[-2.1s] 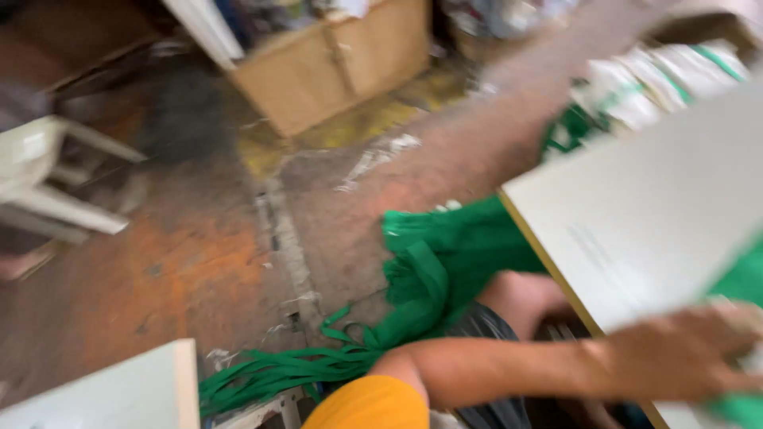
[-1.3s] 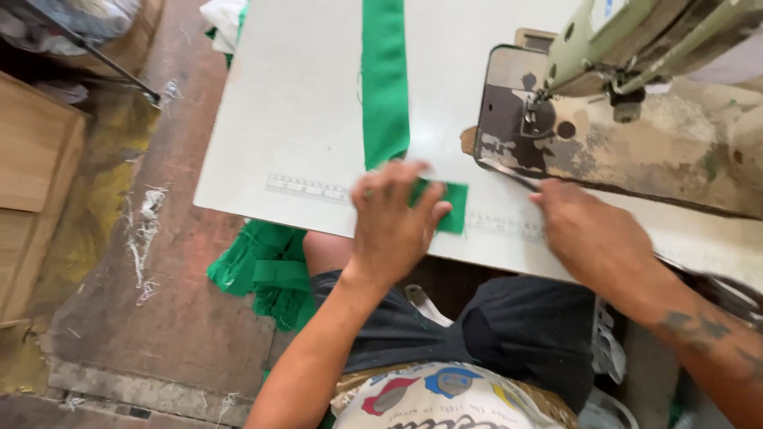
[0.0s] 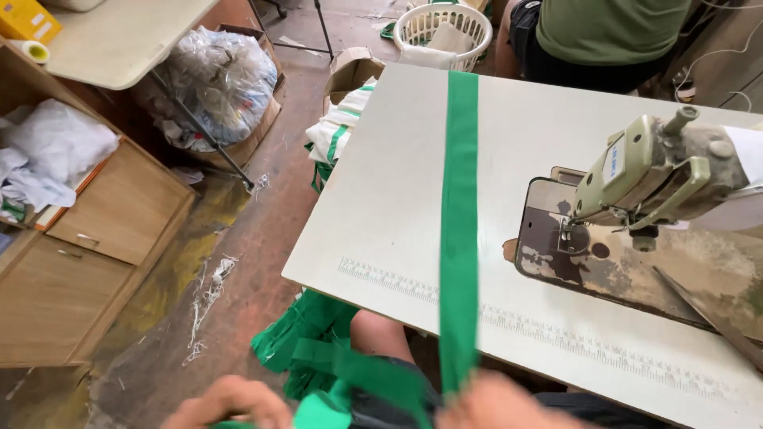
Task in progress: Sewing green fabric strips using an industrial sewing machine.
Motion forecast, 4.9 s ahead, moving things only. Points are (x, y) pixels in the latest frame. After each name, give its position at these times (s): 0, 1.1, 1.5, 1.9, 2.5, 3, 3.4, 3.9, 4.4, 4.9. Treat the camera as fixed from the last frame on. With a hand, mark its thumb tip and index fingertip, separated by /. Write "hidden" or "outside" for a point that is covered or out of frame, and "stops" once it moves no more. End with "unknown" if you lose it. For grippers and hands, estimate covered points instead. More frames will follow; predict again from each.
long green fabric strip: (459, 274) (518, 326) (575, 299) (569, 306) (632, 378) (618, 376) (618, 374) (617, 375) (618, 371) (619, 368)
left hand: (268, 413)/outside (620, 245)/(632, 233) outside/(721, 214) (423, 137)/(413, 127) (484, 276)/(491, 255) (483, 296)/(484, 287) (485, 306)/(483, 288) (485, 287)/(475, 282) (485, 286)/(477, 271) (482, 279)/(479, 274)

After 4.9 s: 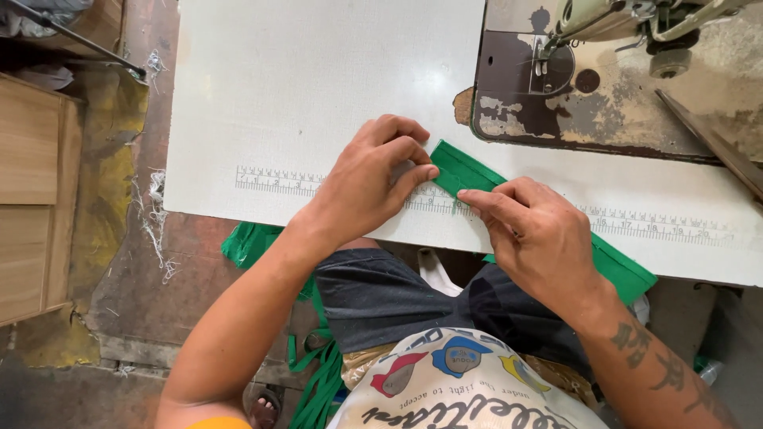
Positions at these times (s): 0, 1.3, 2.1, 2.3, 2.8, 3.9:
long green fabric strip: (608, 262) (613, 274) (471, 220) (443, 209) (601, 322) (605, 307)
left hand: (432, 171)/(426, 163) (437, 207)/(442, 183) unknown
right hand: (479, 203)/(468, 201) (446, 251)/(456, 196) (414, 232)/(418, 191) (449, 232)/(473, 188) (470, 233)/(465, 217) (473, 229)/(457, 222)

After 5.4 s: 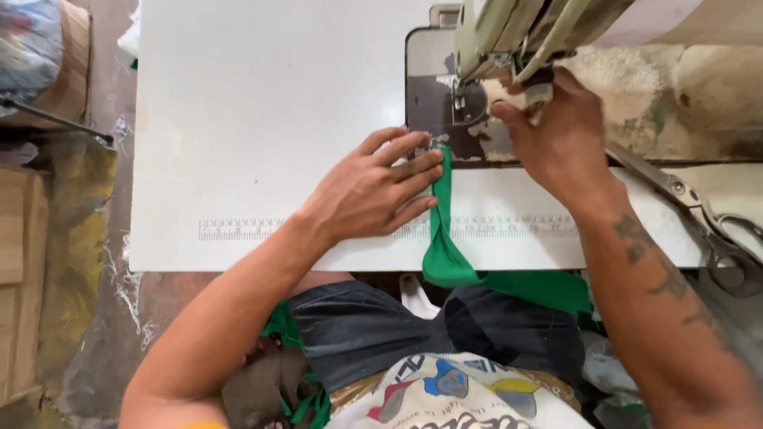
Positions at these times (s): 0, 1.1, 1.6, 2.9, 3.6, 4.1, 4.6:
long green fabric strip: (446, 253) (452, 218) (487, 204) (498, 250) (452, 331) stops
bunch of pink banknotes: hidden hidden hidden hidden (259, 216) (276, 191) (269, 212)
left hand: (438, 201)/(442, 167) (435, 209)/(436, 180) (460, 184)/(453, 143) (463, 171)/(465, 140) (271, 328)/(283, 320) (308, 202)/(229, 146) (268, 188)/(247, 221)
right hand: (491, 107)/(525, 119) (437, 199)/(438, 162) (457, 166)/(457, 130) (469, 148)/(466, 115) (514, 228)/(522, 203) stops

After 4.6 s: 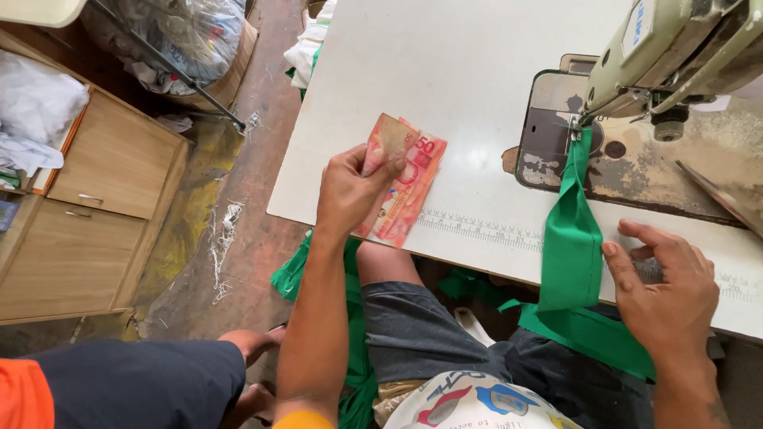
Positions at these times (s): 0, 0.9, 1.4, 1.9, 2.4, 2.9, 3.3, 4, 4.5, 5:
bunch of pink banknotes: (401, 179) (373, 166) (416, 181) (474, 146) (492, 211) (512, 232) (480, 232) (535, 274) (482, 201) (445, 150)
left hand: (404, 161)/(381, 182) (375, 162)/(361, 158) (429, 174)/(414, 150) (476, 153)/(481, 144) (496, 168)/(507, 166) (511, 172)/(543, 172) (466, 148)/(511, 147) (535, 231)/(542, 223) (471, 173)/(489, 135) (531, 272)/(522, 270)
right hand: (608, 248)/(624, 230) (420, 154)/(427, 149) (443, 155)/(445, 117) (478, 171)/(478, 158) (498, 174)/(501, 194) (513, 194)/(503, 190) (495, 233)/(493, 249) (525, 262)/(516, 255) (611, 285)/(624, 281) (575, 313)/(587, 308)

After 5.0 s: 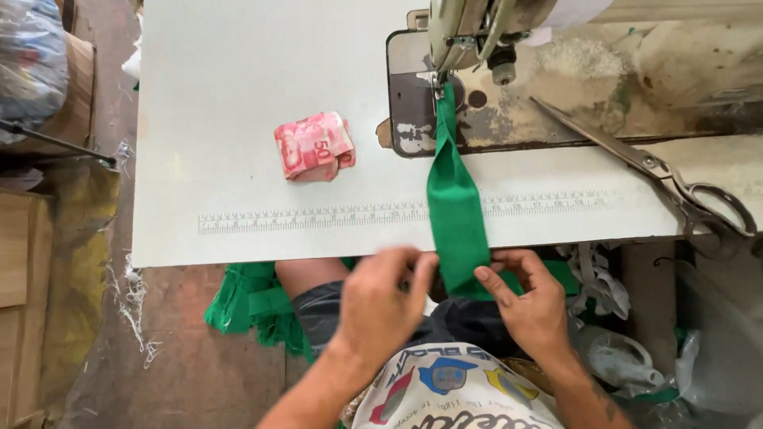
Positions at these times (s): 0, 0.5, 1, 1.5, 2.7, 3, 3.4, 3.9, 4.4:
long green fabric strip: (459, 232) (462, 230) (460, 218) (459, 203) (458, 165) (459, 161) (457, 148) (446, 108) (435, 103)
left hand: (424, 254)/(416, 255) (446, 265)/(429, 236) (463, 279)/(459, 245) (454, 265)/(450, 246) (441, 249)/(457, 226) (437, 214)/(451, 179) (443, 222)/(460, 193) (443, 194)/(455, 160) (446, 163)/(452, 131)
right hand: (482, 273)/(492, 263) (482, 292)/(501, 288) (473, 301)/(485, 292) (457, 310)/(460, 292) (455, 217)/(449, 167) (453, 218)/(455, 158) (455, 217)/(450, 168) (452, 188)/(446, 137) (464, 159)/(457, 115)

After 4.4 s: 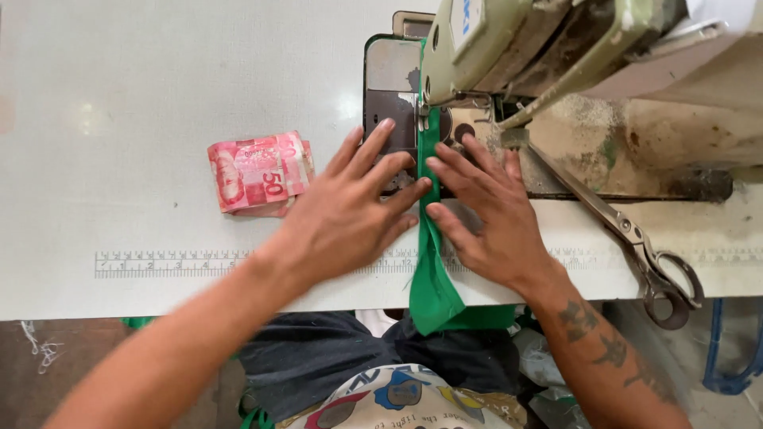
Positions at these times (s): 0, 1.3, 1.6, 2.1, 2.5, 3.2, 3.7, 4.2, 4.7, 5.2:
long green fabric strip: (430, 226) (428, 276) (424, 264) (426, 262) (428, 253) (426, 211) (429, 235) (425, 271) (427, 267) (426, 261)
left hand: (419, 227)/(428, 187) (418, 348)/(415, 330) (405, 338)/(410, 324) (405, 341)/(415, 316) (400, 299)/(423, 267) (412, 199)/(425, 163) (416, 336)/(412, 318) (411, 349)/(400, 317) (416, 359)/(420, 327) (416, 360)/(424, 333)
right hand: (437, 216)/(435, 167) (425, 352)/(428, 343) (417, 359)/(418, 350) (436, 280)/(444, 239) (416, 296)/(417, 242) (415, 252)/(415, 200) (436, 256)/(446, 215) (426, 359)/(441, 351) (429, 357)/(435, 351) (425, 369)/(426, 358)

